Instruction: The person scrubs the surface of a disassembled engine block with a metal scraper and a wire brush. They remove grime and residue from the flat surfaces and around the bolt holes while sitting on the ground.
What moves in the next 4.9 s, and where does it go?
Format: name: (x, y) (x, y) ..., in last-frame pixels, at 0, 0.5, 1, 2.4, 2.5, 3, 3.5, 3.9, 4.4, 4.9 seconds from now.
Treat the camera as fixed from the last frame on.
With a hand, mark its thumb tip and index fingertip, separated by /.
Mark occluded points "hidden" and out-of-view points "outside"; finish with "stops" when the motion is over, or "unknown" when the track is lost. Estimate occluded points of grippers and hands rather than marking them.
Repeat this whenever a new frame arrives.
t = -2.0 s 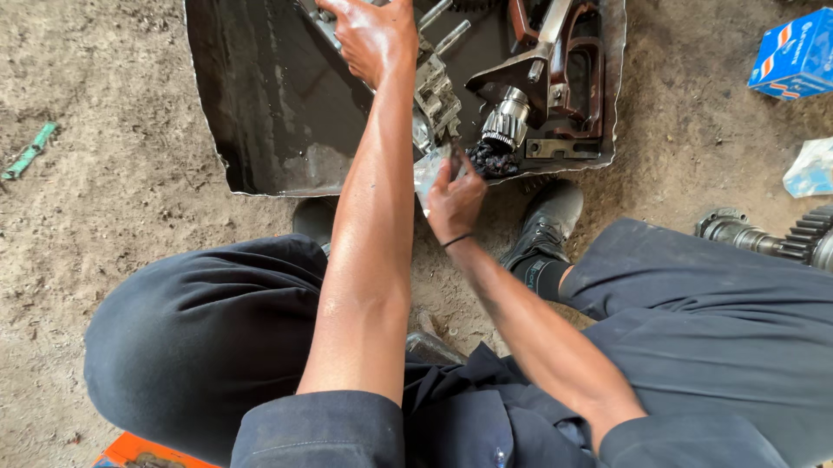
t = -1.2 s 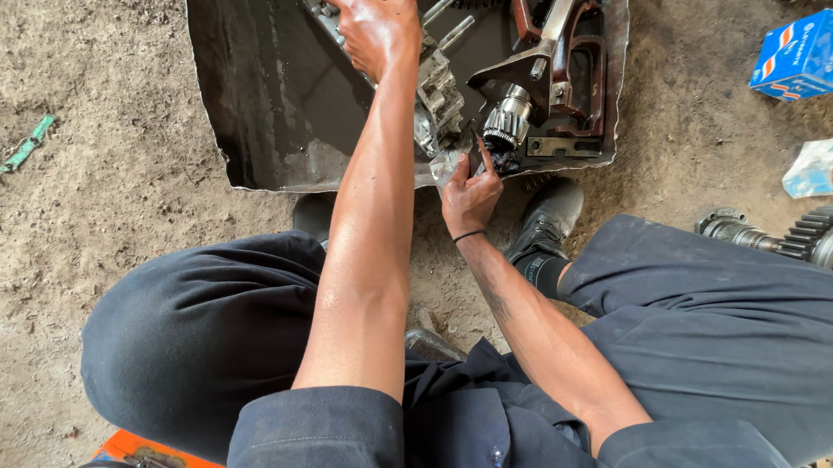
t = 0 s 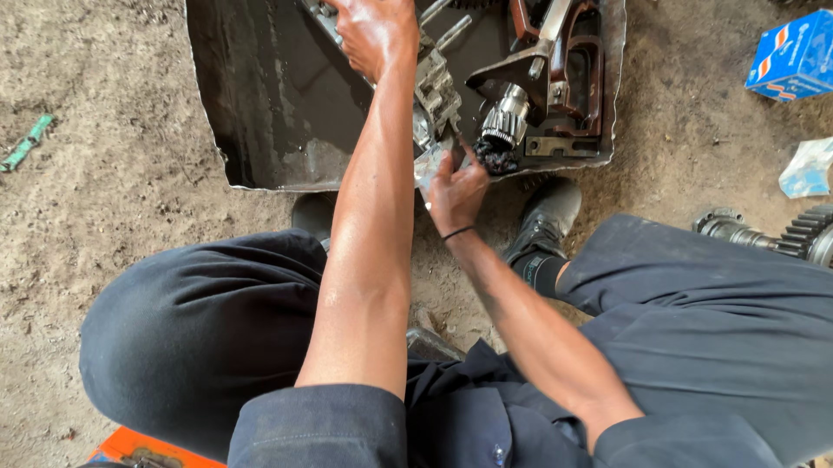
silver engine casing with studs: (374, 26) (372, 26) (375, 28) outside outside outside (374, 48) (364, 48) (356, 59) (354, 64)
flat metal scraper: (435, 165) (446, 168) (446, 164) hidden hidden hidden (505, 164) (480, 176) (469, 181) (470, 182)
left hand: outside outside outside (596, 24)/outside outside (502, 33)/outside (465, 53)/(405, 9) (438, 117)/(410, 13) (447, 129)/(411, 26) (445, 130)/(408, 26)
right hand: (445, 154)/(457, 145) (455, 157)/(472, 143) (457, 159)/(466, 136) (507, 72)/(499, 75) (505, 68)/(498, 68) (527, 131)/(529, 125) (506, 163)/(508, 161) (489, 168)/(499, 137) (484, 171)/(486, 142) (484, 172)/(490, 142)

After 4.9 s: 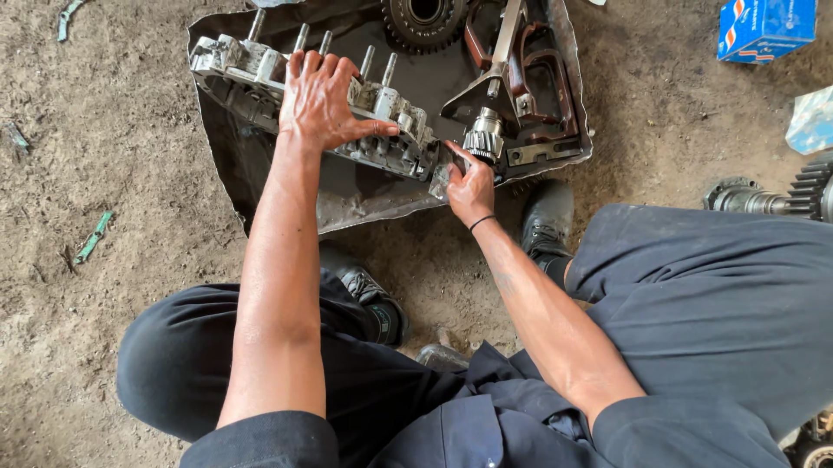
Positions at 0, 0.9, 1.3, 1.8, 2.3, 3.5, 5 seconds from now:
flat metal scraper: (441, 178) (440, 178) (437, 183) (436, 185) (438, 181) (428, 184) (420, 182)

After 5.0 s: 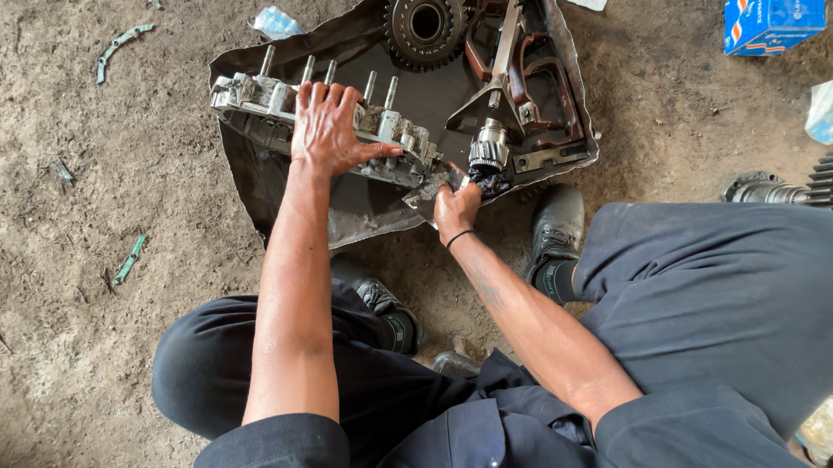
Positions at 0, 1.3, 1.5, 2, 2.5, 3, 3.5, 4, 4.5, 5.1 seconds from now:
flat metal scraper: (428, 195) (429, 193) (426, 192) (426, 191) (426, 191) (428, 192) (446, 171) (433, 190) (426, 182) (420, 192)
left hand: (403, 160)/(354, 102) (402, 159)/(352, 101) (401, 157)/(351, 101) (400, 157)/(348, 97) (399, 155)/(348, 96) (398, 157)/(348, 98) (392, 161)/(344, 101) stops
right hand: (442, 181)/(447, 166) (440, 182)/(441, 165) (439, 177)/(444, 163) (439, 175)/(443, 158) (439, 181)/(442, 162) (439, 177)/(442, 158) (450, 167)/(444, 144) (437, 178)/(431, 157) (429, 181)/(428, 158) (424, 175)/(426, 163)

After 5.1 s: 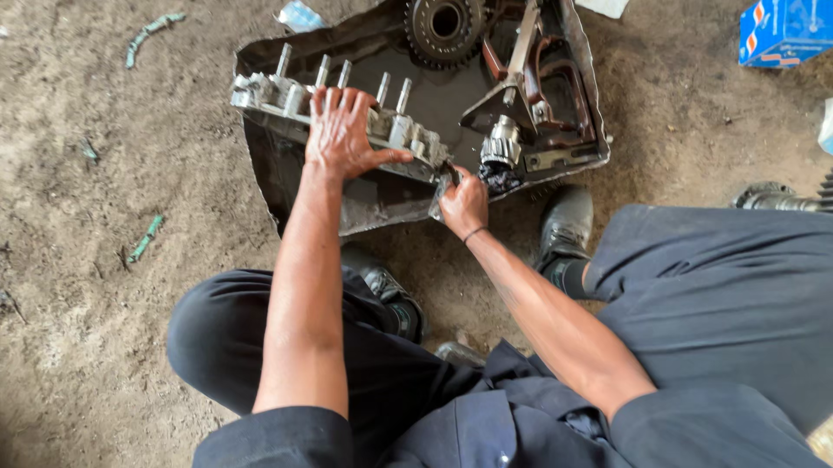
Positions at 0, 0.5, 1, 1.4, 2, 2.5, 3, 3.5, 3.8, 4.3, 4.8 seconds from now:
silver engine casing with studs: (341, 129) (339, 133) (337, 131) (337, 132) (335, 135) (333, 131) (330, 137) (327, 140) stops
left hand: (413, 168)/(368, 106) (413, 168)/(367, 107) (409, 166)/(364, 104) (413, 167)/(366, 106) (414, 172)/(366, 108) (407, 165)/(361, 104) (409, 171)/(360, 107) (405, 173)/(356, 110) stops

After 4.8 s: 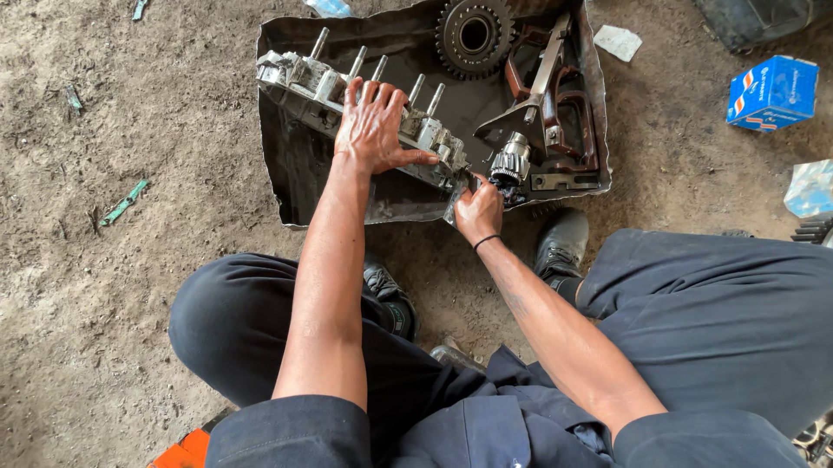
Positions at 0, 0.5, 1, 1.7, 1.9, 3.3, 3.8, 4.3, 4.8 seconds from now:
silver engine casing with studs: (364, 121) (365, 113) (371, 110) (376, 103) (370, 109) (339, 114) (356, 108) (361, 115) (361, 114)
flat metal scraper: (456, 203) (450, 201) (448, 202) (466, 181) (464, 170) hidden hidden (468, 167) (463, 164)
left hand: (436, 171)/(395, 97) (437, 168)/(400, 97) (437, 169)/(403, 99) (440, 155)/(405, 88) (444, 150)/(404, 85) (424, 120)/(389, 99) (423, 92)/(399, 89) stops
right hand: (463, 187)/(465, 177) (464, 186)/(465, 176) (462, 179)/(462, 175) (472, 176)/(473, 161) (469, 180)/(468, 160) (445, 183)/(445, 158) (456, 174)/(454, 151) (472, 176)/(473, 157) (470, 167)/(470, 147)

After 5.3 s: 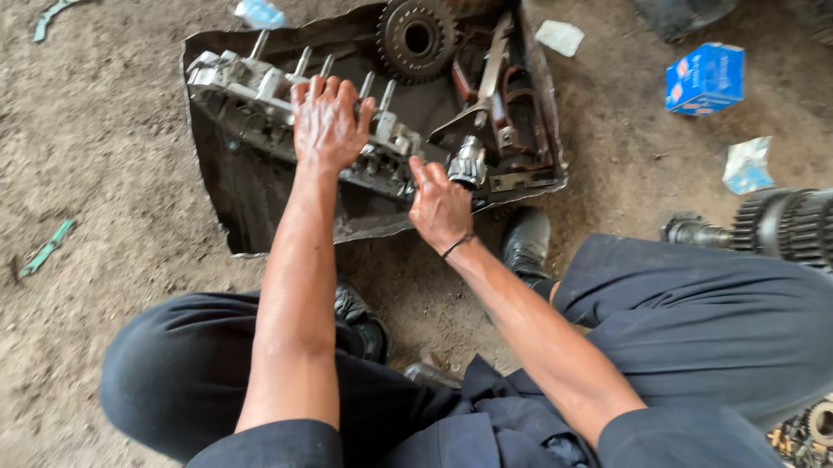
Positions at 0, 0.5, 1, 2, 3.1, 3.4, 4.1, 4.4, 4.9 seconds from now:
silver engine casing with studs: (308, 124) (301, 130) (299, 138) (297, 136) (326, 175) (320, 187) (319, 193) (312, 196) (308, 195)
flat metal scraper: (419, 173) (417, 182) (417, 185) hidden (448, 192) (445, 195) (449, 200) (440, 203) (424, 208)
left hand: (370, 98)/(351, 100) (367, 101)/(349, 103) (363, 104)/(346, 107) (347, 123)/(340, 125) (384, 180)/(347, 184) (384, 214)/(352, 218) (393, 212)/(353, 198) (385, 214)/(352, 198) (379, 213)/(358, 204)
right hand: (419, 186)/(414, 159) (432, 179)/(414, 160) (435, 169)/(417, 155) (427, 176)/(403, 156) (450, 187)/(446, 177) (451, 191)/(452, 182) (452, 198)/(448, 187) (440, 204)/(420, 193) (440, 208)/(417, 195)

